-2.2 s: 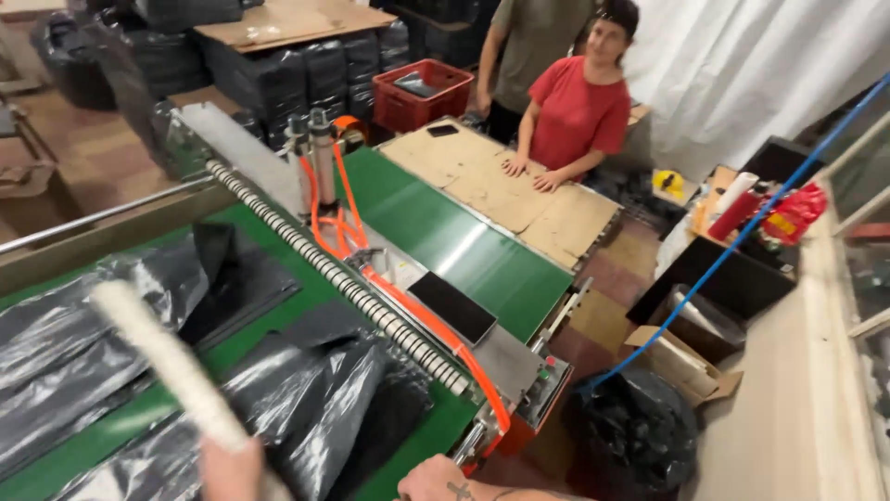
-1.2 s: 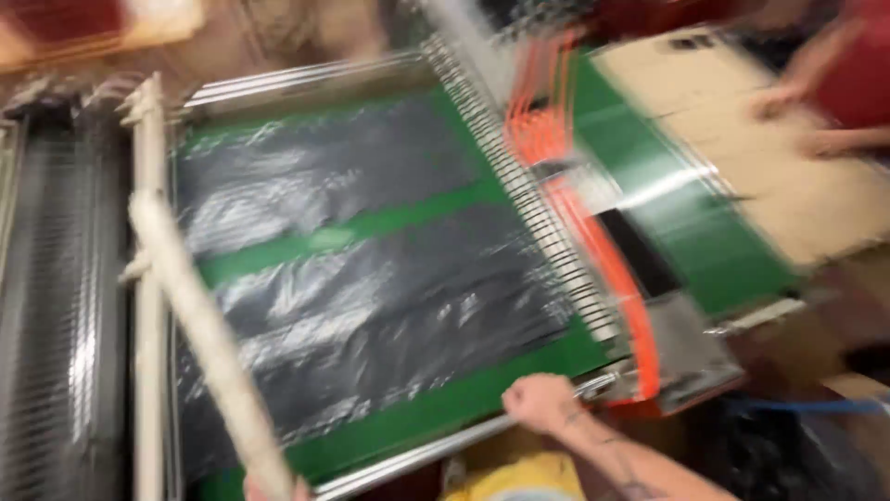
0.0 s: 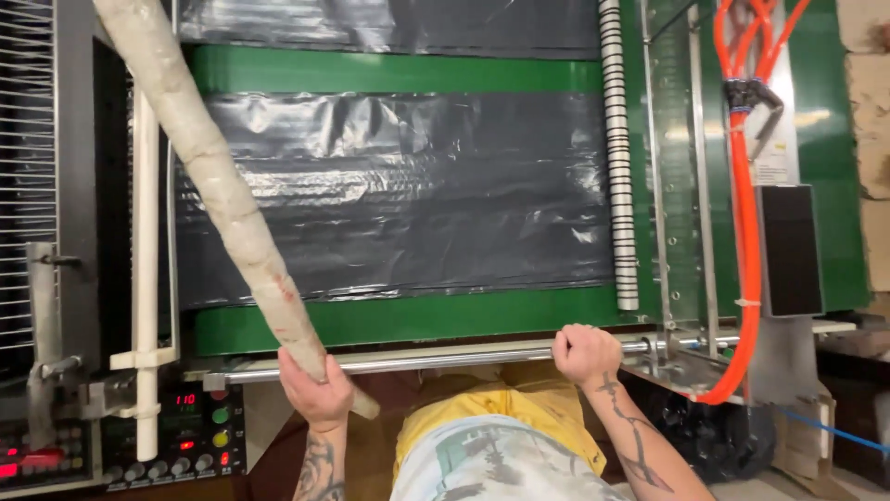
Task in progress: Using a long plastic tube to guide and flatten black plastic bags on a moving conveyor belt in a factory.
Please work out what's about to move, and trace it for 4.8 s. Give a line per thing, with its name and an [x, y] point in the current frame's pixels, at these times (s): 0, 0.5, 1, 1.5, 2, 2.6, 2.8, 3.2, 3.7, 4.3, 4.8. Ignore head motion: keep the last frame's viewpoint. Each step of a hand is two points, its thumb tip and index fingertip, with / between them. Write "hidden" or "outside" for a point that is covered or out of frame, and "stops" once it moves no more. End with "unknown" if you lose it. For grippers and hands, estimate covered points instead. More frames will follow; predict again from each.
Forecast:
long white plastic tube: [234, 206] [239, 244] [259, 283] [307, 208] [555, 197] [373, 262] [370, 263] [359, 237] [249, 197] [530, 193] [288, 240]
black plastic bag: hidden hidden hidden [338, 206] [397, 231] [411, 211] [414, 214] [442, 206] [442, 206] hidden hidden
left hand: [328, 361]/[283, 352] [329, 357]/[280, 349] [329, 346]/[279, 341] [335, 230]/[288, 203] [563, 215]/[550, 172] [374, 361]/[349, 325] [372, 362]/[346, 327] [361, 368]/[334, 339] [294, 251]/[239, 224] [543, 213]/[516, 178] [345, 343]/[301, 327]
right hand: [564, 335]/[571, 355] [564, 336]/[571, 352] [563, 341]/[574, 351] [567, 348]/[575, 355] [560, 348]/[572, 357] [535, 225]/[543, 223] [572, 174]/[574, 171] [539, 206]/[545, 197] [527, 316]/[534, 290] [542, 317]/[549, 280] [540, 307]/[552, 277]

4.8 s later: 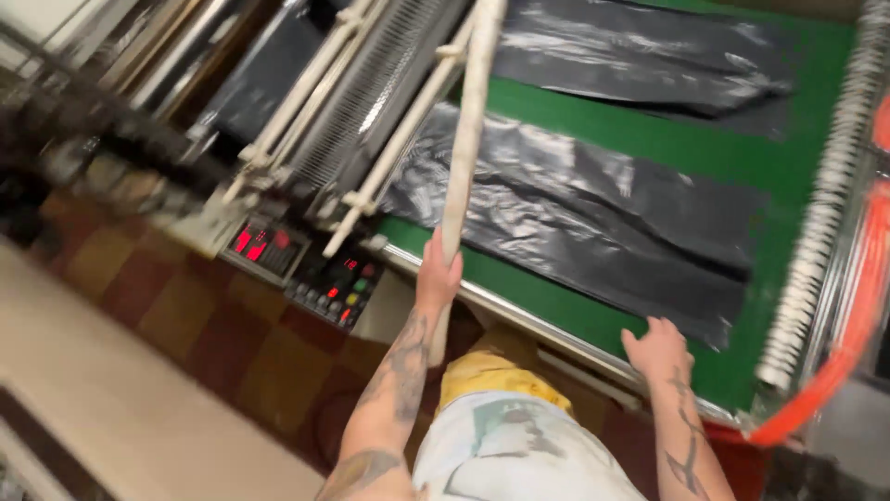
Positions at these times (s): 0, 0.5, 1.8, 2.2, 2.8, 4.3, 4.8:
long white plastic tube: [462, 167] [491, 138] hidden hidden [674, 215] [682, 197] [515, 181]
left hand: [457, 256]/[438, 226] [500, 164]/[485, 150] unknown
right hand: [623, 332]/[649, 319] [649, 363]/[671, 356] [630, 354]/[646, 332] [634, 339]/[647, 326] [612, 330]/[628, 325] [618, 336]/[637, 329] [616, 326]/[625, 320]

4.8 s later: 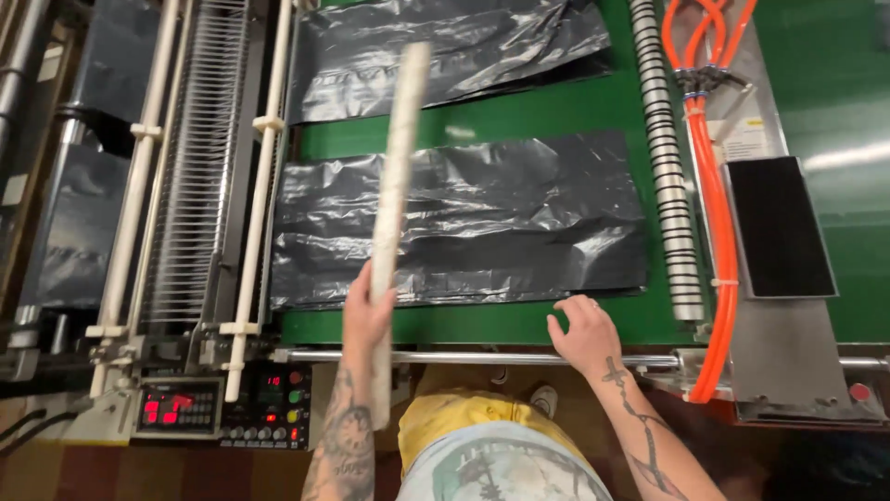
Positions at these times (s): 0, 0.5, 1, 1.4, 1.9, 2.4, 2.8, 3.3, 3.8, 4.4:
long white plastic tube: [388, 230] [271, 224] [476, 163] [519, 188] [326, 237] [293, 195] [532, 175] [436, 209] [293, 240] [489, 171]
left hand: [400, 290]/[373, 258] [306, 279]/[269, 257] [489, 197]/[461, 176] [521, 222]/[505, 188] [355, 317]/[324, 291] [318, 234]/[287, 207] [538, 190]/[518, 160] [444, 244]/[424, 209] [332, 310]/[299, 291] [494, 211]/[470, 187]

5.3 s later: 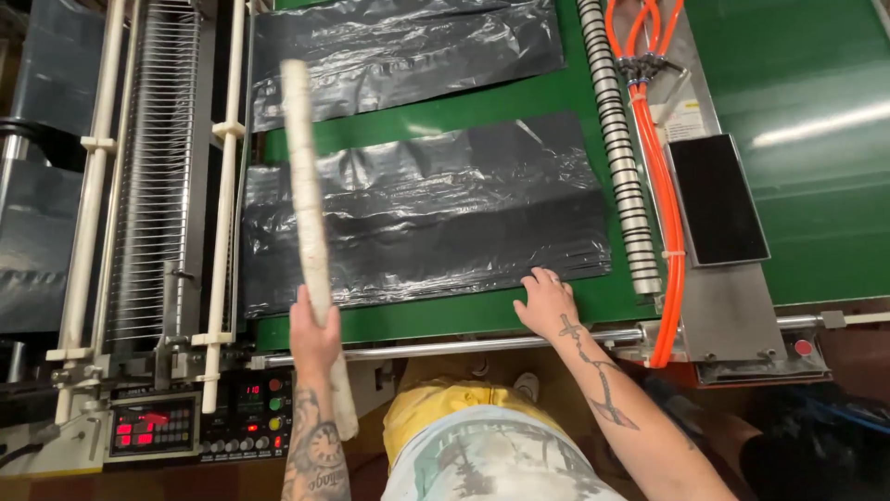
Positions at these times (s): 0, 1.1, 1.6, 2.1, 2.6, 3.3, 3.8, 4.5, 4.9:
long white plastic tube: [313, 250] [518, 163] [326, 197] [245, 202] [517, 139] [339, 215] [279, 245] [283, 275] [268, 277]
left hand: [342, 311]/[311, 287] [519, 196]/[500, 165] [352, 250]/[318, 225] [297, 247]/[255, 237] [526, 167]/[503, 143] [356, 245]/[326, 222] [310, 281]/[274, 267] [321, 316]/[283, 302] [307, 318]/[269, 306]
right hand: [516, 304]/[523, 283] [523, 307]/[530, 300] [521, 311]/[528, 299] [520, 312]/[528, 300] [522, 312]/[529, 305] [519, 309]/[525, 303] [519, 313]/[525, 306] [521, 312]/[527, 305] [515, 320]/[515, 316]

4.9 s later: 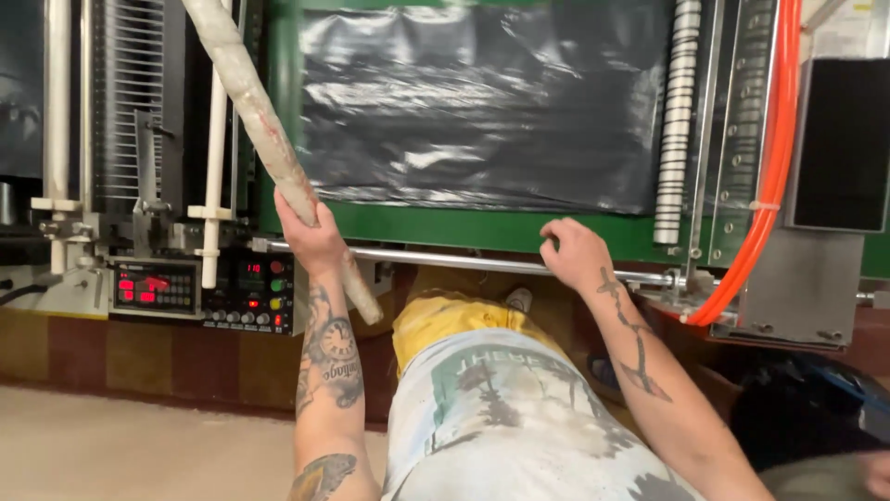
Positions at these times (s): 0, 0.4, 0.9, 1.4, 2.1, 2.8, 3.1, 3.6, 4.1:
long white plastic tube: [275, 153] [289, 126] [277, 104] [450, 37] [418, 134] [268, 139] [267, 143] [392, 16] [501, 60]
left hand: [317, 206]/[276, 187] [324, 189]/[287, 161] [306, 159]/[264, 130] [467, 70]/[433, 40] [403, 211]/[389, 165] [317, 223]/[277, 199] [314, 220]/[272, 198] [415, 76]/[379, 42] [511, 89]/[485, 47]
right hand: [542, 244]/[542, 239] [518, 277]/[550, 273] [517, 281]/[557, 278] [516, 276]/[556, 270] [540, 225]/[557, 200] [555, 228]/[555, 195] [549, 226]/[553, 199] [546, 220]/[548, 201] [546, 226]/[547, 205]

